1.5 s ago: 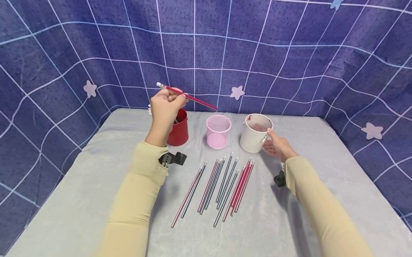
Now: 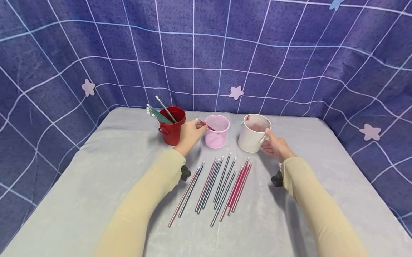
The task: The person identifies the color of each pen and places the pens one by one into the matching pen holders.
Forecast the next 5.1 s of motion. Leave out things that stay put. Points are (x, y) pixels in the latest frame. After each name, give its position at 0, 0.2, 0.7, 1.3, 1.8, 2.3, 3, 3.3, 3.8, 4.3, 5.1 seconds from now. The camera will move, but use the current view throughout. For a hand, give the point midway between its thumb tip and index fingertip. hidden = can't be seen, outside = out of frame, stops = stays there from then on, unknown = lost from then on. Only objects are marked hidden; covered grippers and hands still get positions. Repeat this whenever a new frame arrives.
red striped pencil: (184, 197) (184, 197) (184, 197) (184, 197) (184, 197) (184, 195) (184, 195) (184, 194) (186, 185) (183, 163) (179, 130)
left hand: (201, 126) (201, 126) (199, 140) (187, 169) (183, 181) (182, 187) (183, 188) (182, 188) (184, 180) (181, 158) (174, 127)

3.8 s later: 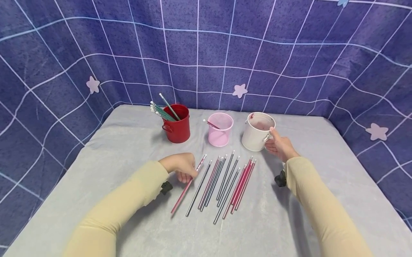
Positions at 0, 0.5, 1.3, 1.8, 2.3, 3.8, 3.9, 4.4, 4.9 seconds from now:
red striped pencil: (190, 183) (187, 161) (183, 128) (182, 99) (186, 98) (207, 121) (207, 121) (210, 125) (211, 125)
left hand: (188, 178) (185, 156) (178, 125) (177, 99) (185, 100) (200, 122) (201, 122) (205, 128) (204, 129)

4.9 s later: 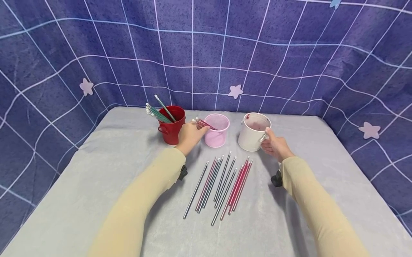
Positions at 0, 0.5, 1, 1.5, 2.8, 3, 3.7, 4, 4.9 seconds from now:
red striped pencil: (205, 184) (205, 184) (205, 184) (205, 184) (205, 126) (199, 118) (197, 117) (196, 111) (205, 112)
left hand: (200, 131) (204, 139) (202, 167) (199, 180) (202, 135) (198, 125) (197, 119) (196, 114) (205, 114)

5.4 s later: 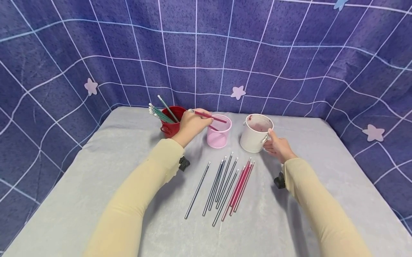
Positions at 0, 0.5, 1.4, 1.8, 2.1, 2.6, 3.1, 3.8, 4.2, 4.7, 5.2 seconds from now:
red striped pencil: (209, 116) (209, 122) (214, 128) (214, 128) (210, 126) stops
red striped pencil: (233, 194) (233, 194) (233, 194) (233, 194) (233, 194) (233, 194) (233, 194) (233, 194) (234, 194) (237, 191) (236, 173)
left hand: (207, 119) (206, 124) (207, 126) (206, 127) (206, 134) (224, 165) (226, 188) (231, 193) (231, 194) (229, 194) (230, 173)

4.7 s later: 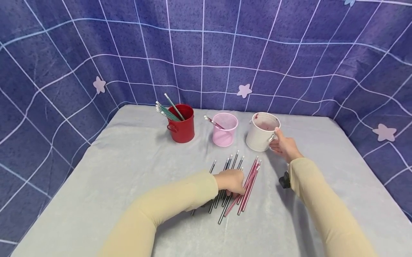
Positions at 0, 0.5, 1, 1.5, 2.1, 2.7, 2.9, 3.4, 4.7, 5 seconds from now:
red striped pencil: (243, 190) (242, 171) (244, 142) (232, 114) (215, 108) (217, 115) (219, 119) (219, 120) (220, 125) (219, 125)
left hand: (235, 193) (236, 171) (236, 150) (228, 124) (214, 112) (218, 118) (219, 122) (218, 122) (220, 125) (218, 126)

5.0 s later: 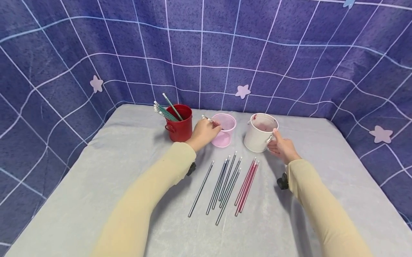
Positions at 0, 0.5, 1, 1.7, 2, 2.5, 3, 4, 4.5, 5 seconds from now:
red striped pencil: (247, 188) (247, 188) (247, 188) (247, 188) (247, 188) (247, 188) (244, 188) (245, 187) (244, 186) (254, 175)
left hand: (216, 126) (216, 126) (215, 142) (238, 182) (235, 191) (240, 196) (237, 193) (237, 195) (236, 194) (242, 184)

